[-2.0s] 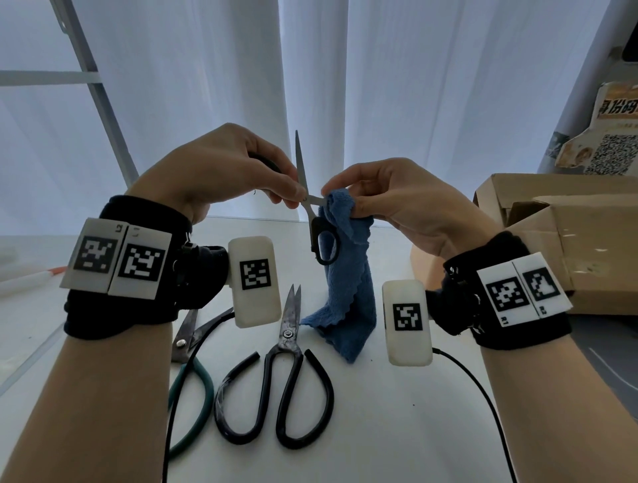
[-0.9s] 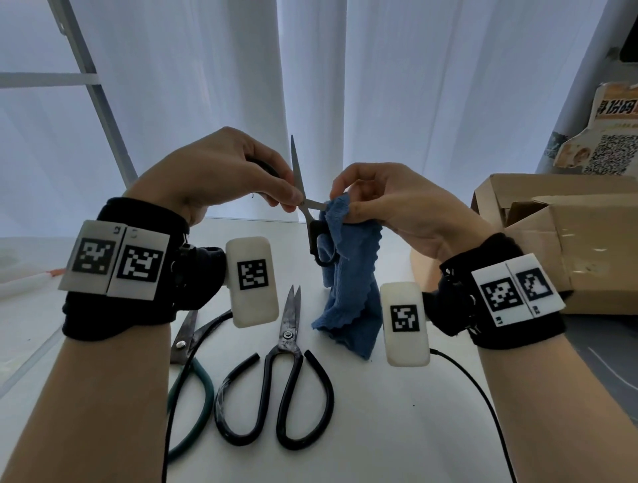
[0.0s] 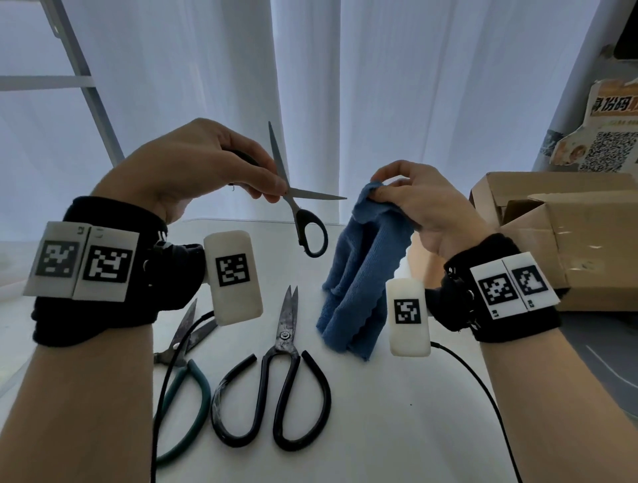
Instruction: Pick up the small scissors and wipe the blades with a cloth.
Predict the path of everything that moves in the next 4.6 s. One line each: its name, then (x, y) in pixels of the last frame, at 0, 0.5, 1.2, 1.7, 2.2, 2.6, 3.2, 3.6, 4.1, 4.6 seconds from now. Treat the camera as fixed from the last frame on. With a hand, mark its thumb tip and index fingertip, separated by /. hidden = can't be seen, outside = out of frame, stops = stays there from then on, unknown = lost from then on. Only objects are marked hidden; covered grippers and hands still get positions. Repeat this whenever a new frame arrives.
small black-handled scissors: (288, 192) (295, 223) (314, 180) (297, 175) (289, 169) (308, 197) (313, 201) stops
blue cloth: (363, 269) (341, 260) (339, 273) (347, 247) (363, 249) (354, 252) (343, 265) (342, 268) stops
left hand: (283, 186)/(282, 184) (297, 217)/(294, 213) (311, 192)/(309, 180) (295, 182)/(294, 170) (288, 169)/(283, 152) (310, 202)/(311, 195) (309, 208)/(310, 203) stops
right hand: (370, 191)/(369, 180) (359, 185)/(331, 170) (320, 190)/(321, 196) (369, 197)/(349, 149) (366, 164)/(383, 166) (353, 167)/(357, 168) (319, 210)/(328, 192) (321, 218)/(332, 197) (327, 220)/(329, 199) (322, 225)/(331, 203)

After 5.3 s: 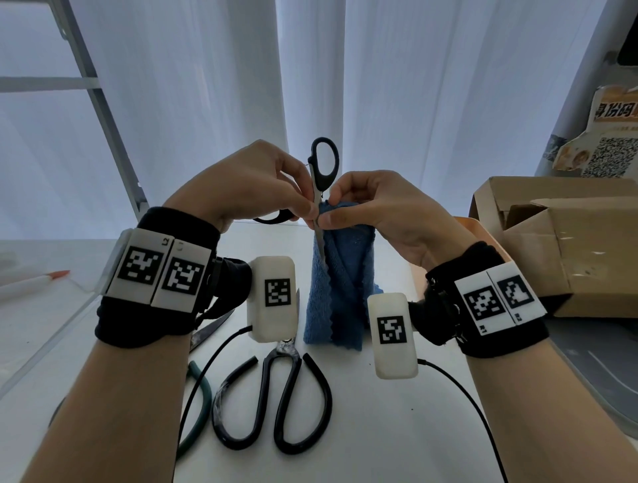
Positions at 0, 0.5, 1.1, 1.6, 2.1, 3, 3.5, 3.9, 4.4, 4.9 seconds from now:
small black-handled scissors: (317, 207) (308, 209) (314, 202) (312, 205) (309, 207) (306, 205) (311, 201) (308, 206) (305, 207) (297, 207)
blue cloth: (343, 273) (353, 257) (336, 271) (333, 271) (343, 260) (336, 252) (340, 266) (343, 267) (349, 269) (341, 253)
left hand: (315, 214)/(312, 210) (309, 212)/(303, 210) (308, 210)/(307, 209) (309, 214)/(307, 210) (310, 208)/(306, 204) (305, 207)/(298, 205) (303, 210)/(301, 207) (308, 208)/(301, 204) (302, 209)/(297, 205) (298, 208)/(290, 206)
right hand: (323, 227)/(330, 206) (371, 165)/(365, 180) (319, 227)/(326, 202) (324, 224)/(320, 201) (341, 187)/(340, 187) (337, 179)/(337, 182) (313, 218)/(322, 215) (325, 219)/(325, 217) (341, 217)/(339, 214) (349, 185)/(345, 184)

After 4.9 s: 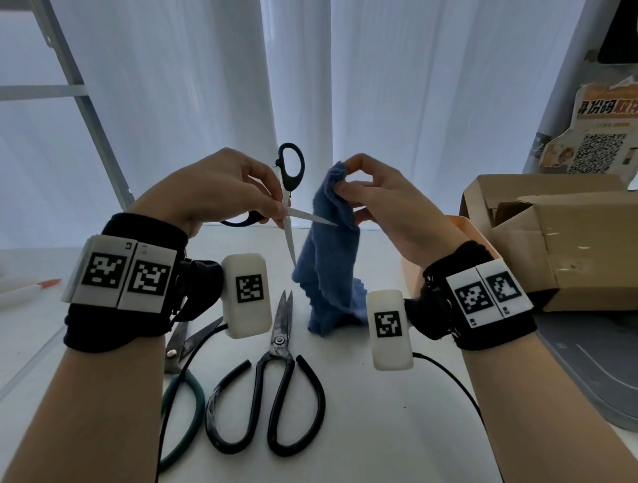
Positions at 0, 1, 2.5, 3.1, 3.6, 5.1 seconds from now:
blue cloth: (331, 254) (326, 279) (327, 278) (328, 274) (320, 276) (327, 280)
left hand: (287, 211)/(279, 209) (293, 218)/(290, 215) (294, 211)/(291, 207) (293, 206)/(291, 203) (288, 208)/(289, 204) (283, 204)/(288, 198)
right hand: (337, 187)/(334, 186) (303, 225)/(305, 230) (305, 219)/(307, 232) (296, 228)/(310, 227) (309, 217)/(306, 232) (316, 208)/(316, 227)

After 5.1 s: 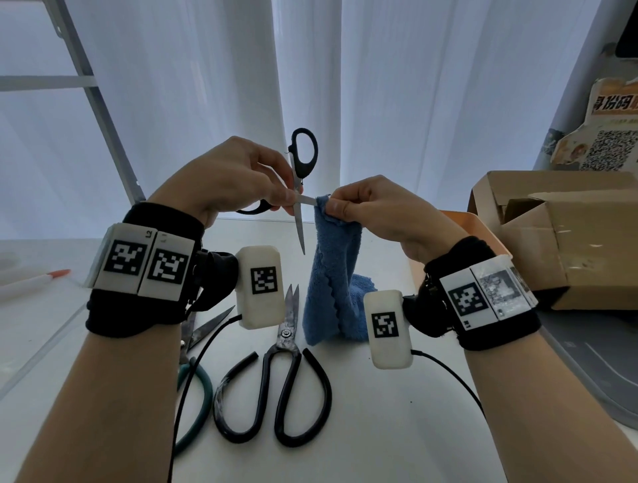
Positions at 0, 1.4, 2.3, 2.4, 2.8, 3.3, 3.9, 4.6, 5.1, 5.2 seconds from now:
small black-handled scissors: (297, 197) (314, 206) (318, 198) (318, 200) (318, 202) (317, 199) (316, 201) (303, 196) stops
left hand: (292, 197)/(297, 191) (307, 210)/(306, 206) (315, 199)/(311, 196) (314, 201)/(310, 197) (316, 204)/(313, 200) (311, 200)/(310, 198) (312, 202)/(309, 199) (298, 195)/(298, 193) stops
right hand: (325, 202)/(324, 221) (314, 220)/(324, 206) (319, 205)/(321, 205) (327, 206)/(324, 205) (327, 207)/(323, 207) (318, 202)/(324, 208) (324, 204)/(324, 210) (334, 205)/(326, 207) stops

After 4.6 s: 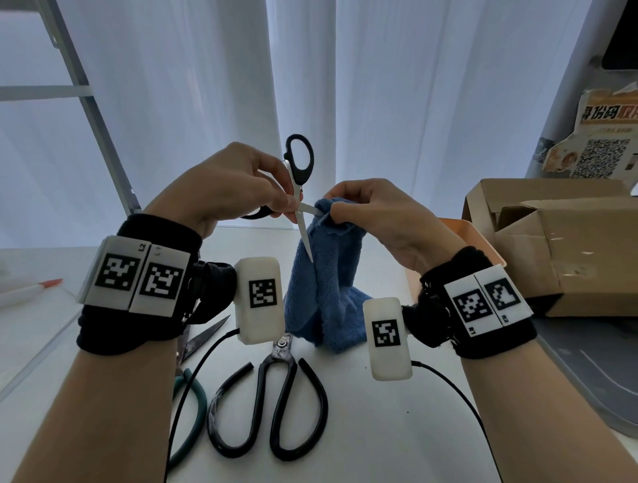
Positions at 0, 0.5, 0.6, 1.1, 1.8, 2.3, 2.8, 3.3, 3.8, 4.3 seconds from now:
small black-handled scissors: (298, 205) (300, 203) (300, 205) (297, 203) (296, 203) (290, 203) (283, 206) (297, 207) (295, 192) (253, 153)
blue cloth: (327, 277) (329, 273) (331, 275) (327, 274) (327, 274) (324, 275) (336, 267) (314, 274) (320, 275) (347, 251)
left hand: (293, 204)/(293, 202) (296, 202)/(295, 200) (296, 202)/(294, 201) (295, 201)/(293, 200) (294, 201)/(291, 200) (286, 202)/(284, 201) (281, 206)/(283, 201) (292, 212)/(298, 204) (290, 191)/(296, 184) (252, 154)/(252, 143)
right hand: (329, 214)/(321, 216) (326, 211)/(323, 214) (328, 210)/(322, 215) (327, 212)/(323, 214) (327, 213)/(324, 213) (332, 217)/(321, 210) (357, 198)/(349, 195) (313, 216)/(309, 207) (313, 214)/(322, 211) (368, 169)/(380, 167)

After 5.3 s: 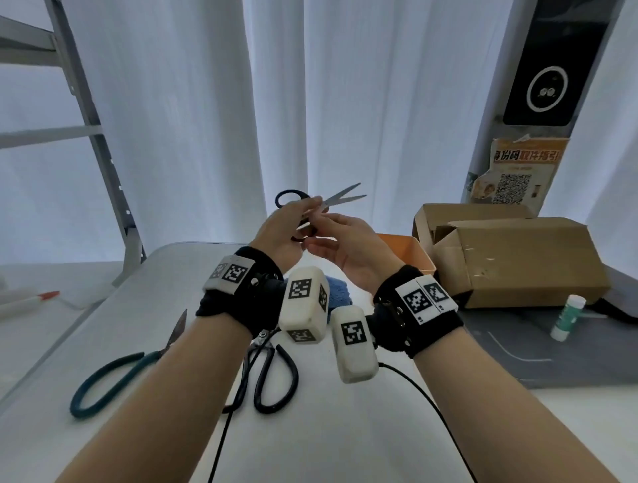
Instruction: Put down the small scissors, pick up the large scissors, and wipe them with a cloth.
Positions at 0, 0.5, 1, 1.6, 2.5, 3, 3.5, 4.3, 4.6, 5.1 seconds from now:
small black-handled scissors: (318, 205) (359, 233) (403, 263) hidden hidden hidden hidden hidden hidden hidden
blue cloth: (337, 293) (337, 293) (337, 293) (337, 293) (337, 293) (337, 293) (337, 293) (337, 293) (321, 294) (340, 290)
large black-handled scissors: (262, 353) (262, 353) (262, 353) (262, 353) (262, 353) (269, 358) (293, 361) (302, 374) stops
left hand: (322, 200)/(324, 205) (348, 237)/(350, 241) (392, 255)/(389, 266) (330, 249)/(327, 251) (268, 310)/(257, 307) (246, 363)/(245, 348) (268, 362)/(273, 358) (266, 374)/(266, 358) (300, 307)/(291, 303) (321, 276)/(325, 273)
right hand: (314, 215)/(306, 220) (363, 235)/(364, 238) (414, 257)/(412, 260) (386, 251)/(388, 249) (301, 296)/(302, 297) (299, 357)/(300, 352) (312, 369)/(320, 363) (326, 360)/(336, 352) (329, 291)/(330, 294) (345, 269)/(349, 261)

